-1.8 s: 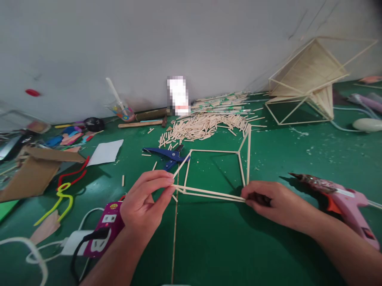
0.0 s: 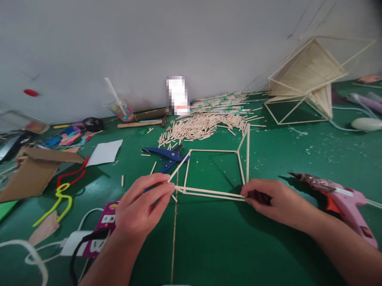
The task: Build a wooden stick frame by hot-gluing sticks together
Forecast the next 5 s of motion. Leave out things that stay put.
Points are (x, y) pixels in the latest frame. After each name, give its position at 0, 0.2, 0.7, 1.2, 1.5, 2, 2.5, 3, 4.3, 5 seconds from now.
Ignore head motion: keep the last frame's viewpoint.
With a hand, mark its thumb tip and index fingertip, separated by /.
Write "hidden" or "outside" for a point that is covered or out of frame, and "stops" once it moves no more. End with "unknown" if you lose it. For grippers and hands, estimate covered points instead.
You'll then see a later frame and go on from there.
left hand: (168, 187)/(174, 188) (168, 188)/(174, 189) (170, 187)/(175, 188) (172, 186)/(173, 182) (171, 186)/(173, 180) (163, 189)/(171, 179) (168, 187)/(173, 182) (170, 186)/(173, 184) (172, 187)/(175, 186) (172, 186)/(174, 181)

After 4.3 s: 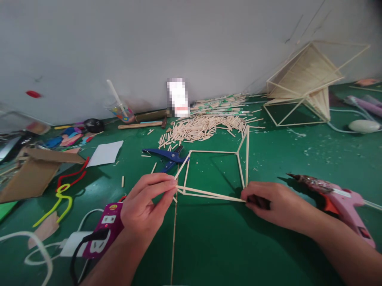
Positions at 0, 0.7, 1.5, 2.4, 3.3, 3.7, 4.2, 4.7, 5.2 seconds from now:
right hand: (254, 204)/(245, 205) (249, 202)/(245, 205) (249, 202)/(245, 205) (249, 204)/(241, 202) (248, 206)/(241, 200) (258, 188)/(250, 189) (246, 204)/(243, 201) (246, 204)/(245, 205) (245, 209)/(241, 204)

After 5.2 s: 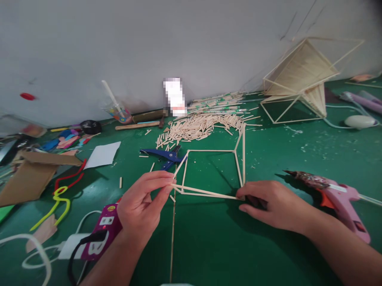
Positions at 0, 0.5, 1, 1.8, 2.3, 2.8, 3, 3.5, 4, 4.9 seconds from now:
long thin wooden stick: (208, 192) (208, 192) (207, 192) (209, 190) (245, 179) (275, 200) (228, 198) (201, 190) (203, 191) (206, 191)
right hand: (243, 207)/(239, 202) (255, 190)/(246, 190) (256, 185)/(248, 187) (245, 198)/(241, 199) (285, 173)/(286, 170) (279, 206)/(273, 200) (230, 199)/(220, 198) (190, 189)/(187, 191) (190, 190)/(188, 190) (195, 191)/(193, 189)

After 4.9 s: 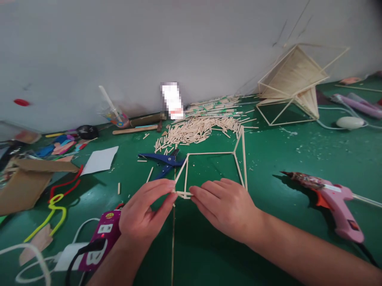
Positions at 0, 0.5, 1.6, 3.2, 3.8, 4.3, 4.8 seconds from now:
long thin wooden stick: (206, 195) (206, 195) (209, 191) (215, 193) stops
pink hot glue gun: (328, 194) (328, 194) (328, 194) (328, 200) (311, 219) stops
right hand: (195, 196)/(193, 194) (193, 195)/(189, 192) (199, 202)/(198, 189) (324, 204)/(311, 222) (302, 226)/(305, 247) (300, 227)/(308, 249) (300, 227)/(309, 253)

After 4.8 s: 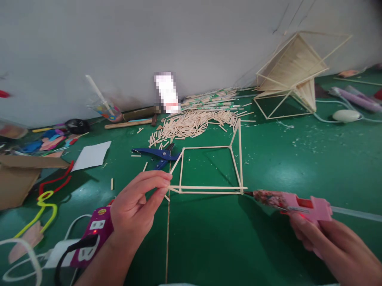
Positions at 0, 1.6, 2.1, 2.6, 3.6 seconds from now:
pink hot glue gun: (301, 210) (302, 211) (302, 211) (302, 211) (310, 210)

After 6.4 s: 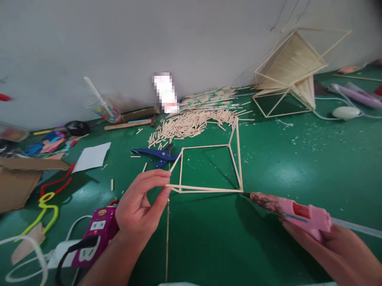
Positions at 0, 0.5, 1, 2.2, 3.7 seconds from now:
long thin wooden stick: (205, 188) (204, 189) (205, 188) (203, 190) (196, 206)
pink hot glue gun: (300, 216) (298, 214) (298, 215) hidden (301, 157)
left hand: (166, 189)/(166, 183) (166, 189)/(167, 184) (167, 188)/(168, 182) (169, 190)/(167, 179) (140, 201)/(138, 194)

